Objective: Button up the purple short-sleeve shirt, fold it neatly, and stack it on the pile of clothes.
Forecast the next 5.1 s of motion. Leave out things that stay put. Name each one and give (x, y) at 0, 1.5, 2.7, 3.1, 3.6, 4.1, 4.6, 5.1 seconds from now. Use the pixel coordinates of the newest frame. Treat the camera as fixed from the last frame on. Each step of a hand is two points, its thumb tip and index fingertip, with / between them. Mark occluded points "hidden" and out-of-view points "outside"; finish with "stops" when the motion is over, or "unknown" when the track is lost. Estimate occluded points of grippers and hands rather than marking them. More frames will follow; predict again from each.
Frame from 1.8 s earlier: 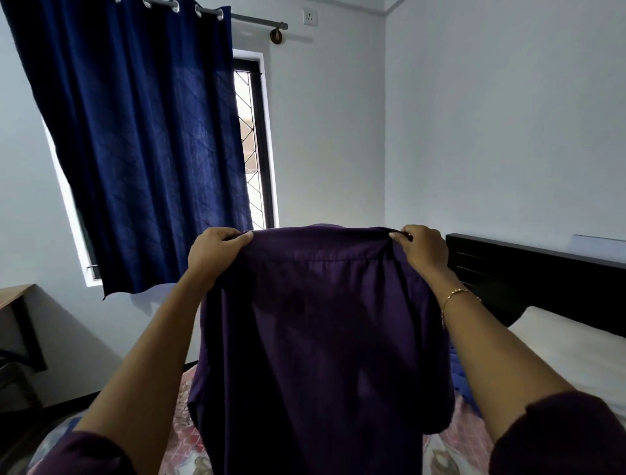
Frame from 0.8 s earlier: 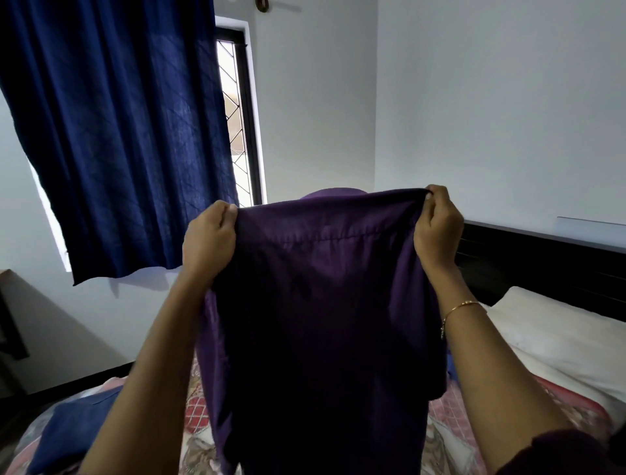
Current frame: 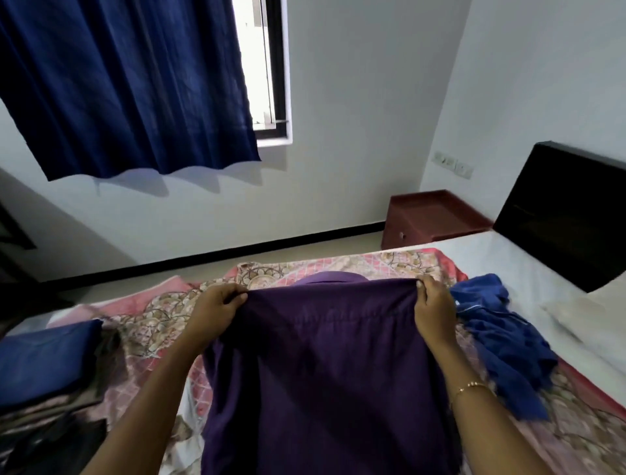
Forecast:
purple short-sleeve shirt: (328, 392) (330, 368) (345, 350) (335, 364) (325, 384) (318, 383) (320, 391) (321, 400)
left hand: (243, 295)/(249, 297) (300, 297)/(296, 291) (416, 332)/(416, 338) (348, 339)/(347, 342) (313, 348)/(316, 344) (301, 362)/(297, 362) (317, 366)/(300, 385) (382, 388)/(378, 396)
right hand: (422, 283)/(417, 286) (362, 301)/(364, 295) (439, 318)/(443, 313) (372, 354)/(368, 358) (364, 371)/(363, 372) (367, 394)/(364, 396) (359, 409)/(358, 407) (410, 444)/(402, 432)

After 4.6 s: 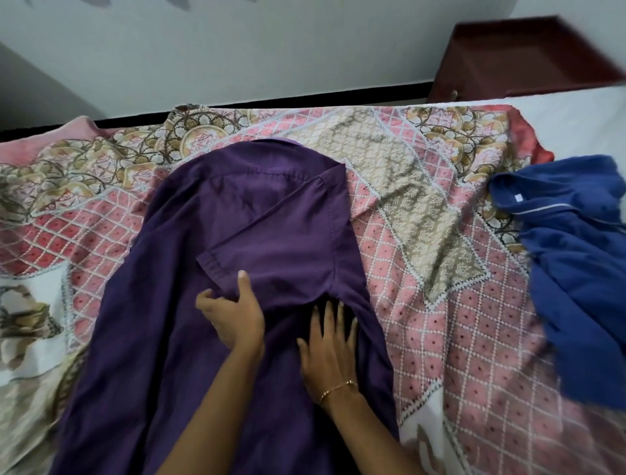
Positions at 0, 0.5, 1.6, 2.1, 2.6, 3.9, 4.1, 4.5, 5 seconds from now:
purple short-sleeve shirt: (245, 309) (237, 323) (231, 354) (208, 366) (206, 380) (192, 414) (178, 430) (186, 416) (143, 446)
left hand: (242, 273)/(216, 294) (347, 322)/(339, 329) (315, 275)/(300, 270) (293, 360)/(295, 317) (292, 443)/(264, 414) outside outside outside outside
right hand: (301, 343)/(309, 334) (365, 417)/(361, 388) outside outside outside outside outside outside outside

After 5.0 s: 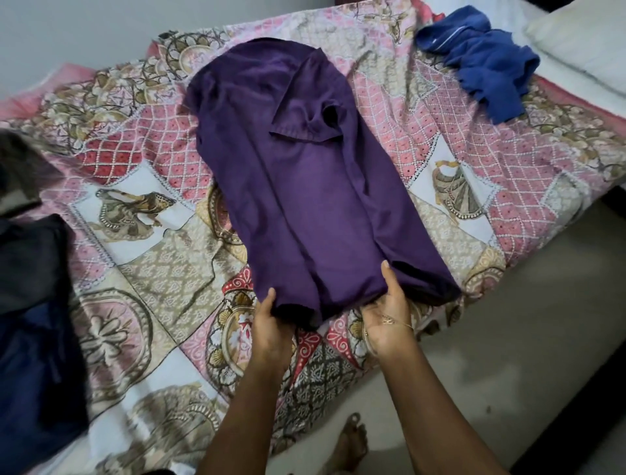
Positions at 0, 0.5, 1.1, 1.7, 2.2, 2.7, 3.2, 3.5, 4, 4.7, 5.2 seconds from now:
purple short-sleeve shirt: (308, 181) (308, 187) (308, 189) (313, 196) (300, 177) (294, 158) (284, 135) (282, 134) (288, 129) (294, 123) (298, 147)
left hand: (277, 288)/(285, 277) (301, 311)/(307, 302) (300, 329)/(280, 329) (333, 327)/(328, 330) (280, 186)/(277, 199) (191, 131)/(191, 132) (173, 108)/(184, 108) (154, 84)/(142, 101) (241, 61)/(239, 54) (246, 70)/(245, 78) (280, 114)/(285, 103)
right hand: (374, 261)/(367, 255) (378, 291)/(385, 289) (420, 294)/(406, 308) (400, 287)/(397, 288) (308, 176)/(308, 179) (248, 117)/(248, 120) (199, 108)/(202, 102) (199, 121)/(201, 110) (241, 89)/(237, 100) (263, 76)/(250, 86) (298, 107)/(308, 97)

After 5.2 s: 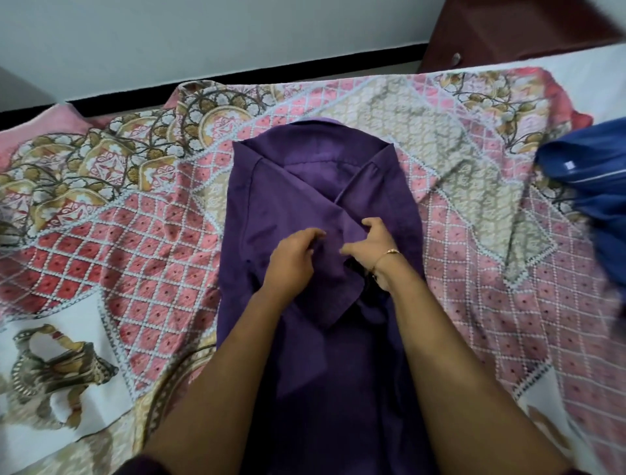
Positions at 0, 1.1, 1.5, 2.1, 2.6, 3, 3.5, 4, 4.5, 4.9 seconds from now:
purple short-sleeve shirt: (323, 299) (327, 314) (325, 312) (325, 305) (322, 301) (336, 318) (335, 350) (335, 379) (345, 440) (355, 472)
left hand: (309, 251)/(321, 234) (267, 242)/(282, 235) (274, 235)/(261, 224) (228, 193)/(251, 213) (362, 288)/(353, 248) (288, 329)/(264, 324) (279, 406)/(272, 383) outside/(279, 458) outside outside
right hand: (337, 248)/(358, 224) (333, 269)/(345, 264) (311, 299)/(313, 289) (269, 272)/(272, 264) (372, 259)/(383, 247) (310, 296)/(307, 291) (288, 335)/(282, 353) (293, 399)/(286, 415) outside outside

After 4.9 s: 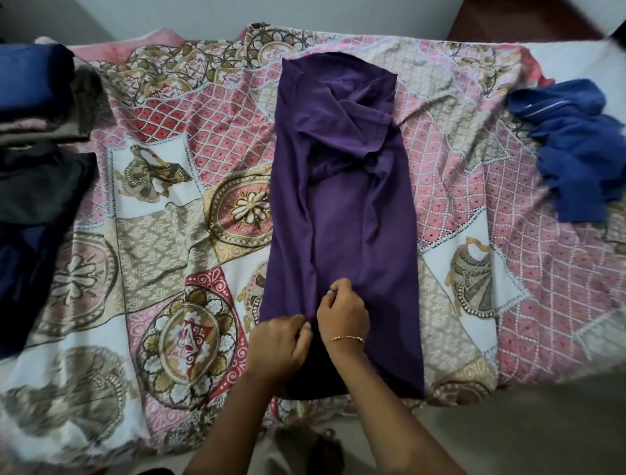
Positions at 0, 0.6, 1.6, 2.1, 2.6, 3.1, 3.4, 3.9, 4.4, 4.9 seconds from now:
purple short-sleeve shirt: (342, 215) (341, 218) (342, 221) (339, 174) (336, 171) (338, 166) (339, 171) (338, 174) (338, 160) (339, 134)
left hand: (308, 322)/(297, 337) (315, 316)/(311, 318) (305, 347)/(302, 315) (292, 230)/(295, 222) (283, 204)/(275, 208) (279, 200)/(273, 198) (274, 231)/(286, 206) (282, 256)/(304, 210) (285, 196)/(303, 195) (300, 158)/(288, 177)
right hand: (333, 290)/(335, 285) (351, 305)/(358, 300) (377, 330)/(411, 282) (398, 228)/(396, 231) (394, 234)/(399, 231) (405, 224)/(405, 224) (412, 233)/(401, 221) (411, 251)/(389, 227) (409, 219)/(397, 218) (398, 177)/(406, 194)

